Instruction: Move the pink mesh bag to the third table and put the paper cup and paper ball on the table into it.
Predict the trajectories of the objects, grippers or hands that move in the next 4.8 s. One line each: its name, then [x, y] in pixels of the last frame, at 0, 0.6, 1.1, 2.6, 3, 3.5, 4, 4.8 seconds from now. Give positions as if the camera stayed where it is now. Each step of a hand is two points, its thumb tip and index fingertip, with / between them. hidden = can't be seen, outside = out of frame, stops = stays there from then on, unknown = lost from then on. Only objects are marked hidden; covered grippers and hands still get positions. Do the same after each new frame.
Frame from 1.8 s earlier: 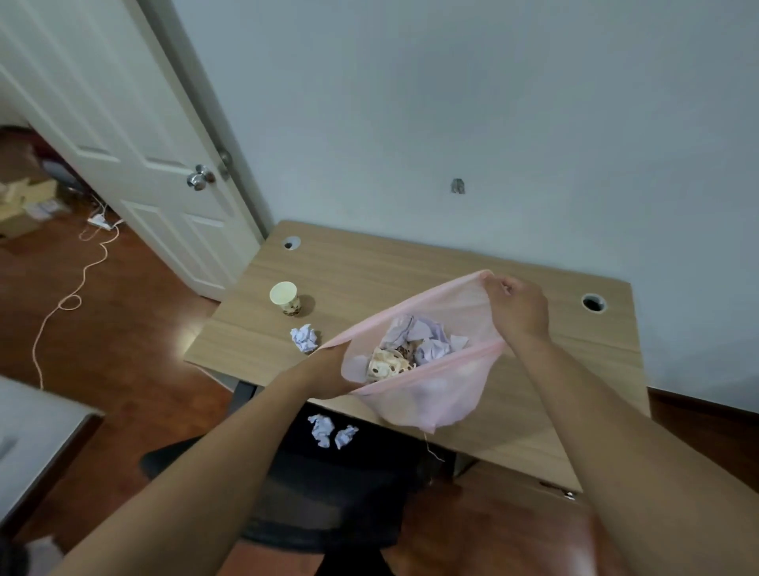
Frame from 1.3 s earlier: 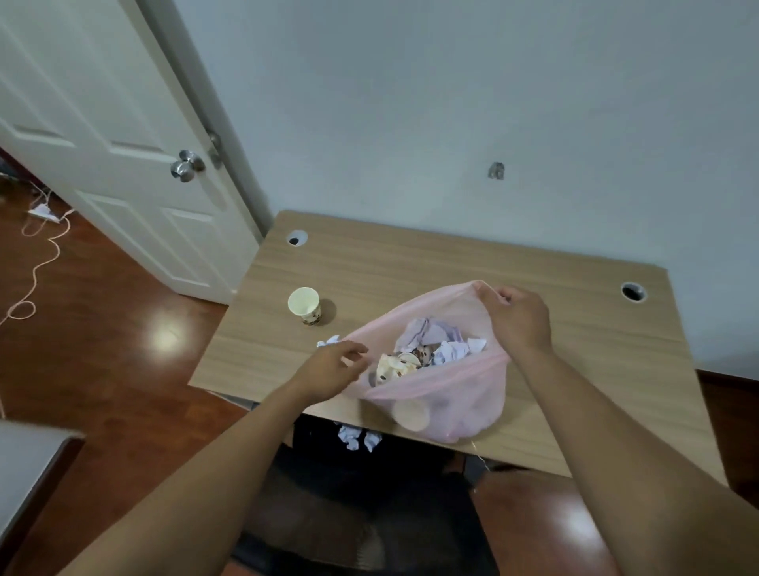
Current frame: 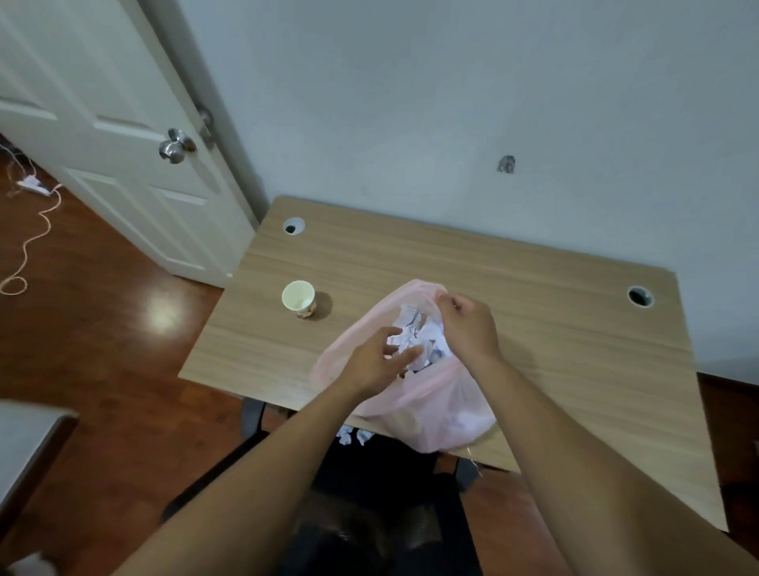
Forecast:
pink mesh bag: [415, 380] [404, 367] [400, 363] [412, 353] [404, 309] [400, 323] stops
patterned paper cup: [300, 299] [303, 297] [332, 299] [404, 338] [392, 300] [372, 299] stops
black office chair: [362, 505] [362, 505] [362, 505] [362, 505] [362, 505] [362, 505] [362, 505] [338, 531]
left hand: [423, 347]/[403, 333] [314, 288]/[292, 269] [325, 286]/[311, 288] [336, 312]/[346, 338] [331, 286]/[334, 299] [312, 333]/[292, 320] [305, 494]/[295, 505] outside
right hand: [443, 295]/[451, 324] [434, 280]/[449, 307] [431, 271]/[435, 297] [482, 267]/[467, 282] [496, 237]/[488, 238] [494, 316]/[498, 307] [414, 502]/[428, 513] outside

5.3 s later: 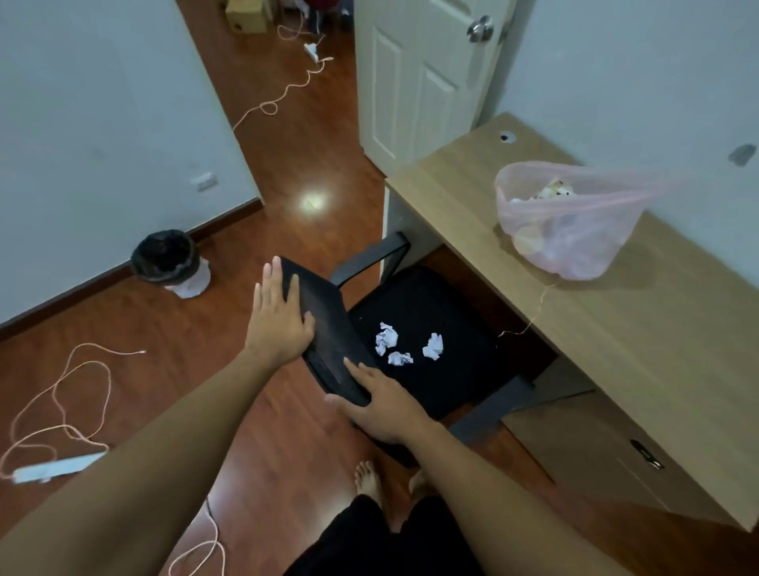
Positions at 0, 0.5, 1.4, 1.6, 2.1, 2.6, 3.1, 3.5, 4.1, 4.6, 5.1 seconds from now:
pink mesh bag: [572, 221] [572, 221] [572, 221] [572, 221] [576, 223] [564, 216] [484, 245] [450, 260] [438, 280] stops
patterned paper cup: [555, 191] [555, 191] [555, 191] [555, 191] [555, 191] [573, 201] [487, 245] [438, 278] [454, 270] stops
black office chair: [379, 350] [360, 362] stops
left hand: [308, 312]/[294, 280] [274, 318]/[253, 278] [503, 199]/[503, 210] [540, 199]/[539, 211] [562, 194]/[559, 211] [521, 205]/[531, 206] [445, 219]/[448, 223] [416, 253]/[423, 258] [415, 282]/[418, 305] [418, 330]/[418, 333] [447, 348]/[440, 338]
right hand: [325, 396]/[346, 356] [291, 402]/[312, 364] [601, 158]/[591, 161] [607, 161]/[605, 156] [592, 185]/[594, 169] [583, 160]/[595, 173] [523, 186]/[532, 206] [483, 208]/[483, 222] [465, 234]/[466, 225] [466, 236]/[467, 215] [466, 234]/[468, 214]

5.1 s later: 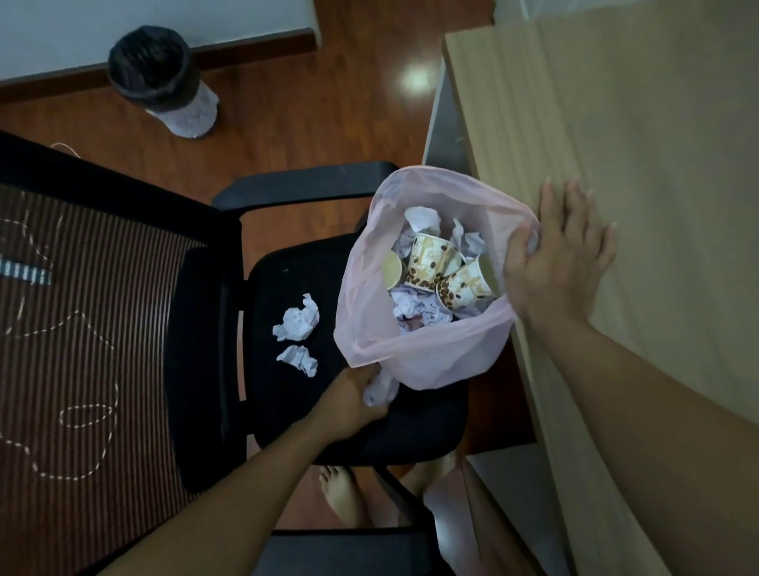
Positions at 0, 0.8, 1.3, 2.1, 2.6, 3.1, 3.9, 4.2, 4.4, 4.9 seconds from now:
pink mesh bag: [432, 280] [439, 285] [432, 283] [439, 287] [431, 285] [433, 284] [440, 288] [438, 286] [435, 284] [416, 299]
patterned paper cup: [466, 285] [466, 285] [466, 285] [466, 285] [466, 285] [466, 285] [466, 285] [466, 285] [466, 285] [448, 311]
crumpled white paper ball: [379, 388] [418, 287] hidden hidden hidden hidden hidden hidden hidden hidden
crumpled white paper ball: [296, 321] [296, 321] [308, 312] [438, 269] hidden hidden hidden hidden hidden hidden
crumpled white paper ball: [298, 360] [298, 360] [298, 360] [298, 360] [298, 360] [300, 358] [426, 285] hidden hidden hidden
left hand: [387, 401]/[390, 377] [431, 288]/[415, 251] [323, 326]/[307, 302] [446, 290]/[458, 243] [320, 247]/[327, 236] [312, 371]/[298, 350] [441, 297]/[431, 259] [398, 267]/[335, 233] [370, 262]/[362, 299] [307, 255]/[286, 336]
right hand: [531, 227]/[562, 183] [529, 229]/[560, 183] [528, 226]/[560, 182] [528, 225]/[558, 182] [530, 226]/[561, 182] [529, 225]/[559, 182] [528, 228]/[559, 185] [532, 225]/[555, 211] [534, 224]/[541, 235] [558, 221]/[560, 250]

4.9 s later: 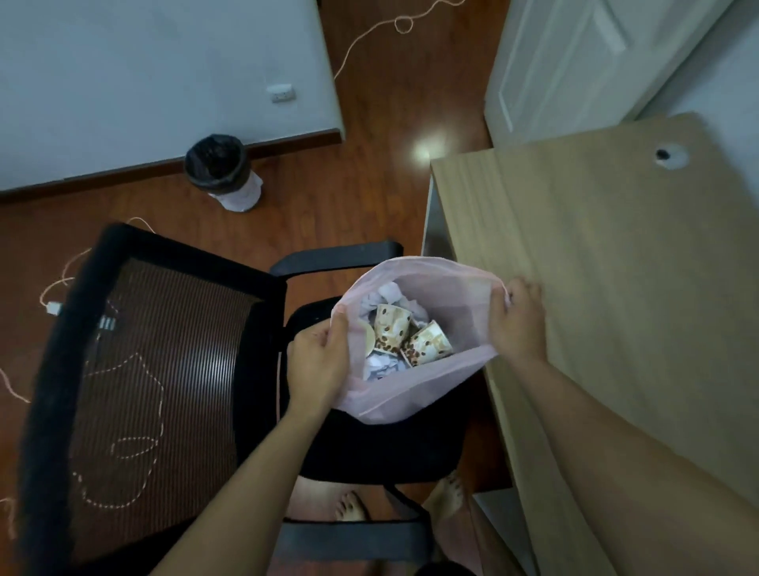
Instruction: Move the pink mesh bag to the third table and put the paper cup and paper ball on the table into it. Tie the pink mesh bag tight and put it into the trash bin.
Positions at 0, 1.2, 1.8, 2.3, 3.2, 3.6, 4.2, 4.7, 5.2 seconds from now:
pink mesh bag: [413, 340] [681, 336] [696, 341] stops
patterned paper cup: [427, 344] outside outside hidden hidden hidden hidden hidden hidden
black office chair: [263, 398] [263, 398] [263, 398] [263, 398] [265, 388] [293, 388] [403, 390] [451, 387] [456, 388]
left hand: [342, 309]/[330, 355] [643, 260]/[636, 260] [394, 301]/[419, 282] [95, 334]/[128, 327] [104, 345]/[138, 338] [147, 350]/[165, 342] [333, 360]/[347, 350] [439, 354]/[448, 342] [549, 260]/[537, 281]
right hand: [500, 287]/[503, 306] outside outside [340, 552]/[386, 522] [82, 432]/[108, 451] [135, 455]/[113, 488] [362, 476]/[340, 504] [475, 458]/[460, 476] [676, 447]/[622, 472]

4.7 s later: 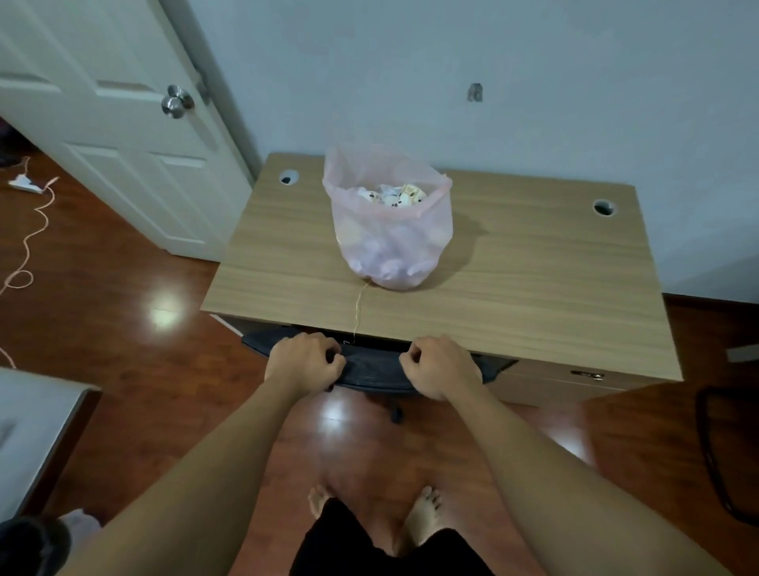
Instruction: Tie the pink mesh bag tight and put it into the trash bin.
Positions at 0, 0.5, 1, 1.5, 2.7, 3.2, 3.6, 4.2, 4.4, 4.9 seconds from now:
pink mesh bag: [390, 221] [390, 221] [390, 225] [392, 224] [366, 216] [372, 212] [370, 215] [370, 190] [370, 195] [362, 221]
left hand: [343, 352]/[339, 346] [317, 268]/[326, 280] [324, 152]/[316, 167] [335, 155]/[336, 164] [254, 138]/[263, 140] [264, 148]/[280, 152] [268, 138]/[268, 155] [266, 101]/[272, 98] [277, 82]/[267, 103] [372, 130]/[359, 139]
right hand: [405, 354]/[414, 368] [423, 260]/[431, 287] [431, 184]/[449, 181] [432, 178]/[431, 187] [468, 166]/[456, 166] [467, 158]/[451, 159] [460, 155]/[460, 166] [475, 105]/[451, 101] [457, 83]/[442, 101] [401, 66]/[393, 87]

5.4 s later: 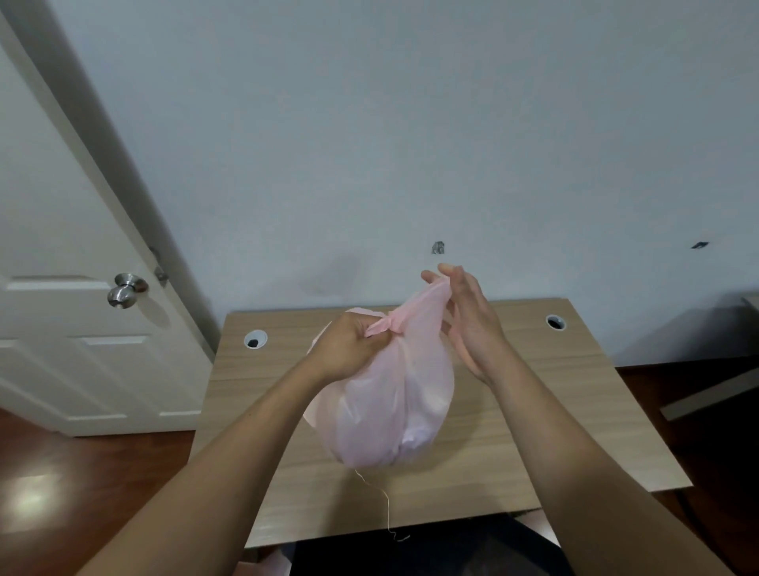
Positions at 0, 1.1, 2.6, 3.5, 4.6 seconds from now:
pink mesh bag: [385, 392] [380, 410] [384, 427] [386, 421] [395, 422]
left hand: [388, 335]/[369, 353] [325, 265]/[366, 281] [332, 291]/[367, 329] [366, 314]/[375, 310] [393, 315]/[389, 335]
right hand: [455, 269]/[434, 273] [366, 342]/[390, 352] [412, 314]/[418, 330] [396, 323]/[390, 352] [396, 333]/[396, 335]

